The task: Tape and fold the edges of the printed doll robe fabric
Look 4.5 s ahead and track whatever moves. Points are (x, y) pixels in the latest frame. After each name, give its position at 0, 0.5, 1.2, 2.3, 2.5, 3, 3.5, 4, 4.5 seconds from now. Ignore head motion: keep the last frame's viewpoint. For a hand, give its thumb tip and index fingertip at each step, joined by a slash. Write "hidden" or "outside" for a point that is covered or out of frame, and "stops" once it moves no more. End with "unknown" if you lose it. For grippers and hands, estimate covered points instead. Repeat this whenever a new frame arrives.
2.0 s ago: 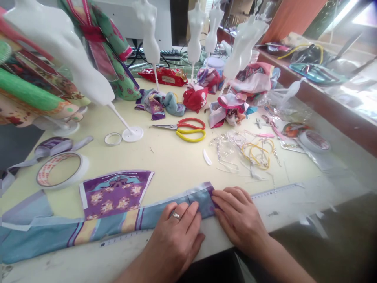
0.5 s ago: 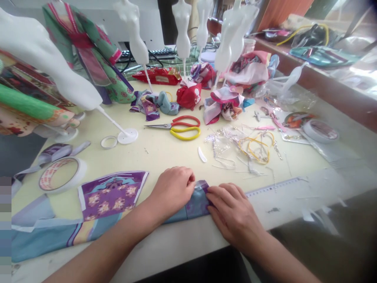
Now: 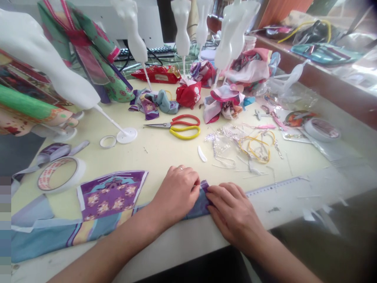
right hand: (212, 204)/(205, 197) (213, 204)/(206, 198) (214, 204)/(206, 198) (206, 206)/(205, 186) (206, 206)/(206, 185) (211, 203)/(206, 194) (210, 203)/(206, 193) (210, 202)/(206, 184) (208, 202)/(206, 185)

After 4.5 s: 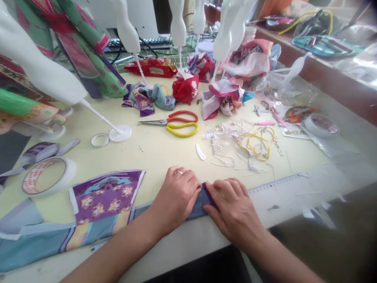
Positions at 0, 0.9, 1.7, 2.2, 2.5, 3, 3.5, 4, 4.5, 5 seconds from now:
left hand: (199, 186)/(198, 191) (165, 191)/(169, 196) (162, 196)/(163, 203) (162, 196)/(163, 203) (162, 196)/(166, 200) (162, 199)/(167, 200) (160, 200)/(165, 205) (159, 201)/(167, 205) (158, 202)/(168, 205) (156, 204)/(167, 205)

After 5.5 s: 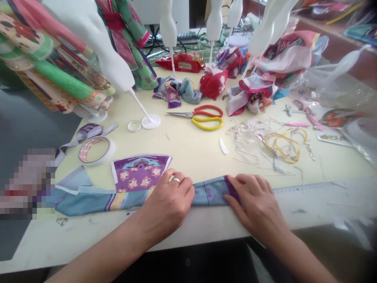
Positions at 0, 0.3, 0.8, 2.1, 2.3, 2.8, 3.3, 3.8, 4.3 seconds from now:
blue and purple printed doll robe fabric: (137, 191) (136, 191) (137, 191) (136, 192) (137, 192) (134, 192) (133, 193) (130, 195) (130, 195)
left hand: (188, 192)/(189, 193) (189, 197)/(192, 194) (205, 206)/(205, 180) (218, 219)/(219, 179) (218, 219)/(218, 179) (215, 221)/(214, 176) (144, 227)/(150, 202) (150, 237)/(155, 204) (151, 230)/(156, 206)
right hand: (229, 193)/(227, 177) (228, 193)/(228, 177) (229, 193)/(228, 177) (229, 193)/(229, 177) (230, 195)/(229, 176) (230, 195)/(228, 178) (221, 205)/(213, 190) (183, 218)/(172, 208) (164, 162)/(167, 163)

